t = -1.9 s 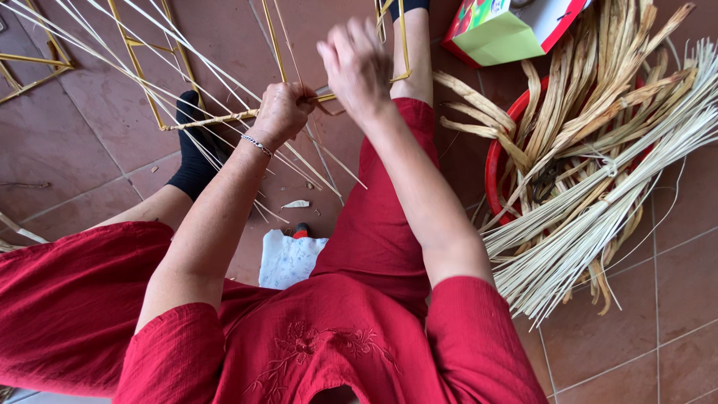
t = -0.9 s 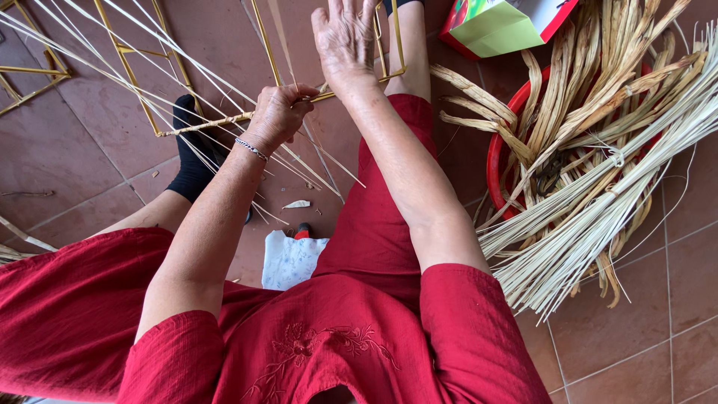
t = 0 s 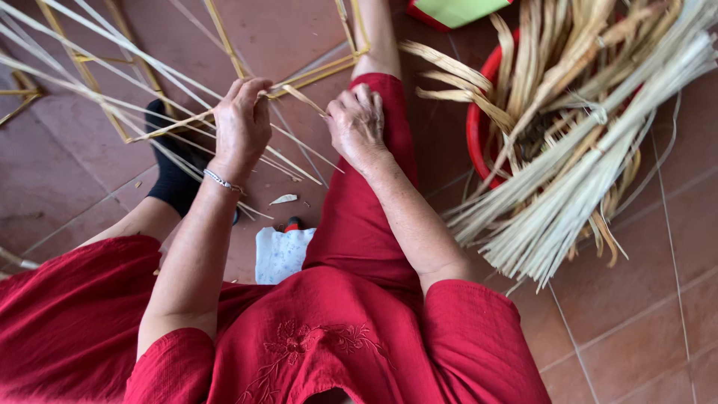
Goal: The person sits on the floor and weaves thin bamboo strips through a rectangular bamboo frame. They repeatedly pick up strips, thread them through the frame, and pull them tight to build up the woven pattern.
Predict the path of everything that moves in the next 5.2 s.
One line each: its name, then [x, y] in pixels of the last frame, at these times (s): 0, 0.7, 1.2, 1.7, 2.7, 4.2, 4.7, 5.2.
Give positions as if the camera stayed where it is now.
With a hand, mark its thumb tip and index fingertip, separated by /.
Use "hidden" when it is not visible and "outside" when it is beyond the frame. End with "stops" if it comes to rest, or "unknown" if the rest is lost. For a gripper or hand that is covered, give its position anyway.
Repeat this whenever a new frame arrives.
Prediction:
yellow rectangular wire frame: [219, 54] [243, 62] [252, 57] [219, 46] stops
small tied bundle of pale thin strips: [567, 140] [512, 177] [521, 178] [512, 175] [500, 172] [570, 132] stops
long thin bamboo strip: hidden hidden hidden [437, 189] [472, 171] [374, 155] [432, 72] [165, 98]
left hand: [258, 95]/[263, 88] [242, 78]/[253, 77] [245, 78]/[252, 66] [381, 184]/[383, 175] [446, 205]/[444, 196] [222, 220]/[226, 208] [119, 217]/[108, 205] [185, 107]/[194, 100]
right hand: [325, 119]/[329, 115] [463, 196]/[467, 203] [473, 200]/[473, 195] [441, 189]/[439, 190] [505, 164]/[506, 163] [468, 116]/[479, 105] [457, 122]/[459, 109] [293, 151]/[278, 139]

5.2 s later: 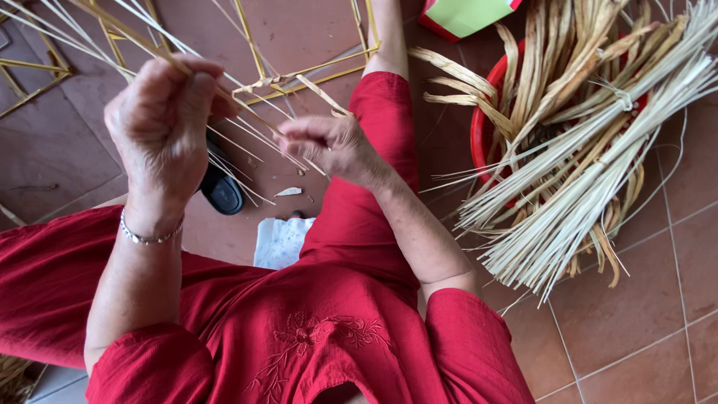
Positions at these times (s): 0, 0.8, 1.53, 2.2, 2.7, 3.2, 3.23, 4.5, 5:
long thin bamboo strip: [185, 70] [267, 31] [166, 105] [117, 171] [162, 181] [163, 200] [162, 201] [175, 200] [88, 363]
left hand: [202, 76]/[210, 70] [280, 42]/[281, 42] [130, 104]/[132, 97] [270, 131]/[257, 113] [280, 146]/[269, 138] [279, 156]/[261, 158] [279, 155]/[261, 158] [257, 150]/[233, 120] outside
right hand: [300, 138]/[287, 125] [329, 104]/[336, 109] [354, 88]/[342, 79] [307, 118]/[304, 106] [316, 127]/[312, 126] [310, 139]/[300, 136] [309, 140]/[298, 137] [321, 123]/[310, 123] outside

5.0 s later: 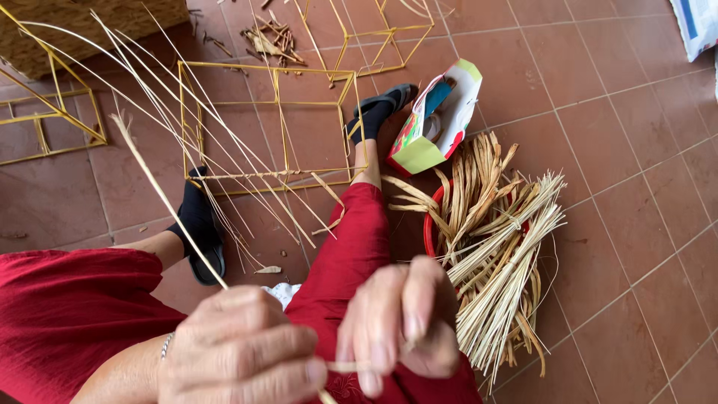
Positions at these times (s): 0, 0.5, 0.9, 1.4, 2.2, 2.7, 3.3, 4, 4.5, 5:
long thin bamboo strip: [213, 269] [201, 279] [334, 233] [360, 212] [319, 206] [315, 209] [323, 213] [353, 211] [356, 200] [319, 180]
thin split bamboo sliver: hidden hidden [296, 336] [310, 310] [301, 276] [293, 274] [294, 264] [243, 262] [86, 200] hidden
left hand: [302, 355]/[312, 352] outside [293, 266]/[295, 236] [301, 223]/[306, 214] [285, 216]/[287, 205] [282, 221]/[286, 215] [287, 217]/[291, 212] [228, 210]/[240, 206] [105, 204]/[90, 208] [291, 228]/[293, 215]
right hand: [415, 340]/[416, 326] outside/[457, 391] [488, 183]/[483, 181] [409, 234]/[402, 193] [383, 195]/[372, 190] [332, 206]/[321, 208] [355, 203]/[347, 203] [366, 200]/[364, 195] [354, 201]/[349, 191] [306, 205]/[298, 204]

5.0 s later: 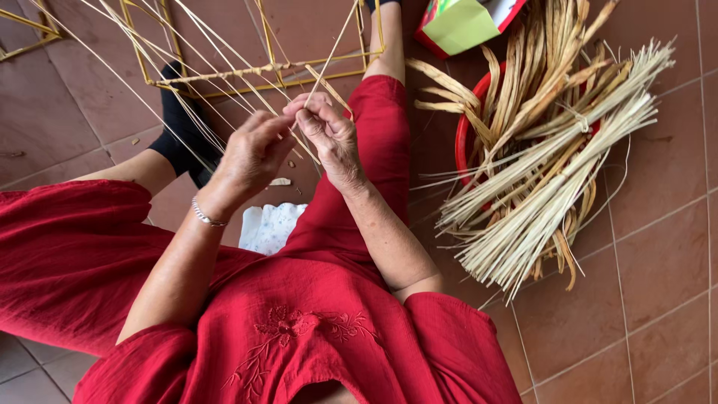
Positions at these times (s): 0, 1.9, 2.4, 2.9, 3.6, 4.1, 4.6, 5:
yellow rectangular wire frame: [256, 36] [247, 48] [247, 54] [248, 53] [253, 52] [253, 41] [255, 45] [250, 42]
flat tan dried fibre strip: [329, 89] [312, 50] [306, 81] [312, 81] [308, 77] [326, 57] [332, 85] [328, 62]
long thin bamboo strip: [320, 76] [306, 87] [297, 65] [294, 83] [293, 66] [302, 53] [307, 60] [297, 48]
left hand: [292, 142]/[292, 125] [305, 63]/[302, 59] [305, 65]/[310, 61] [305, 69]/[303, 69] [291, 80]/[304, 58] [311, 83]/[309, 65] [313, 84]/[319, 82] [315, 83]/[310, 62]

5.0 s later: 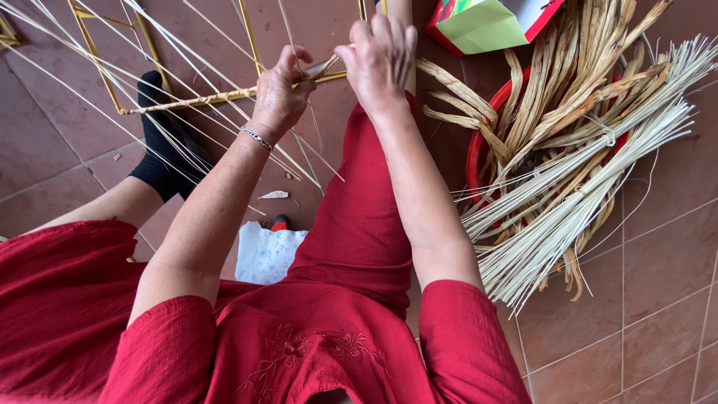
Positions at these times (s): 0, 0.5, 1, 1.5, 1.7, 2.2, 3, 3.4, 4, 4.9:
yellow rectangular wire frame: [238, 45] [234, 45] [225, 39] [254, 37] [259, 33] [241, 27] [241, 27] [241, 27] [241, 27] [232, 63]
flat tan dried fibre strip: [328, 65] [360, 62] [310, 85] [335, 106] [335, 106] [335, 106] [335, 106] [335, 106] [321, 92] [320, 52]
small tied bundle of pale thin strips: [567, 163] [567, 163] [567, 163] [567, 163] [567, 163] [567, 163] [496, 190] [532, 183] [548, 182] [548, 182]
long thin bamboo strip: [292, 45] [304, 53] [267, 44] hidden hidden hidden hidden hidden hidden hidden
long thin bamboo strip: hidden hidden hidden [458, 185] [460, 178] [430, 191] [334, 141] [318, 88] [297, 20] [307, 66]
left hand: [314, 83]/[307, 61] [310, 81]/[318, 79] [280, 82]/[289, 68] [269, 60]/[277, 59] [269, 61]/[278, 55] [354, 160]/[358, 151] [257, 196]/[266, 190] [198, 21]/outside [304, 32]/[299, 20] [315, 69]/[305, 61]
right hand: [338, 51]/[355, 42] [328, 90]/[335, 79] [318, 90]/[308, 72] [434, 176]/[440, 190] [430, 187]/[431, 192] [375, 211]/[374, 197] [432, 192]/[464, 196] [472, 199]/[504, 196] [323, 107]/[333, 101] unknown

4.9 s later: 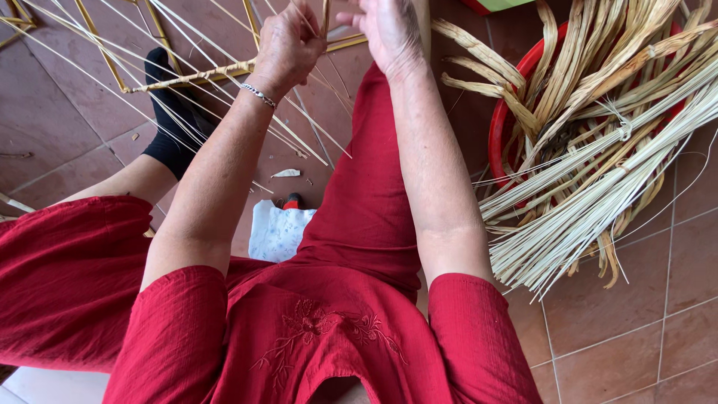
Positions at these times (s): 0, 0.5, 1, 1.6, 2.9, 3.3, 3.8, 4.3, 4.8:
yellow rectangular wire frame: [236, 34] [236, 27] [230, 19] [229, 19] [234, 13] [233, 14] [233, 17] [227, 16] [229, 9]
flat tan dried fibre strip: [325, 16] [324, 52] [325, 53] [322, 49] [359, 12] [347, 48] [345, 30] [339, 51] [346, 33]
long thin bamboo strip: [314, 34] [313, 26] [304, 24] [306, 25] [320, 19] [305, 13] [311, 22] [307, 21] hidden
left hand: [323, 37]/[312, 28] [322, 34]/[324, 31] [314, 36]/[318, 35] [306, 43]/[312, 14] [330, 48]/[334, 43] [328, 47]/[326, 20] [329, 47]/[333, 34] [325, 40]/[325, 22] [301, 37]/[317, 26]

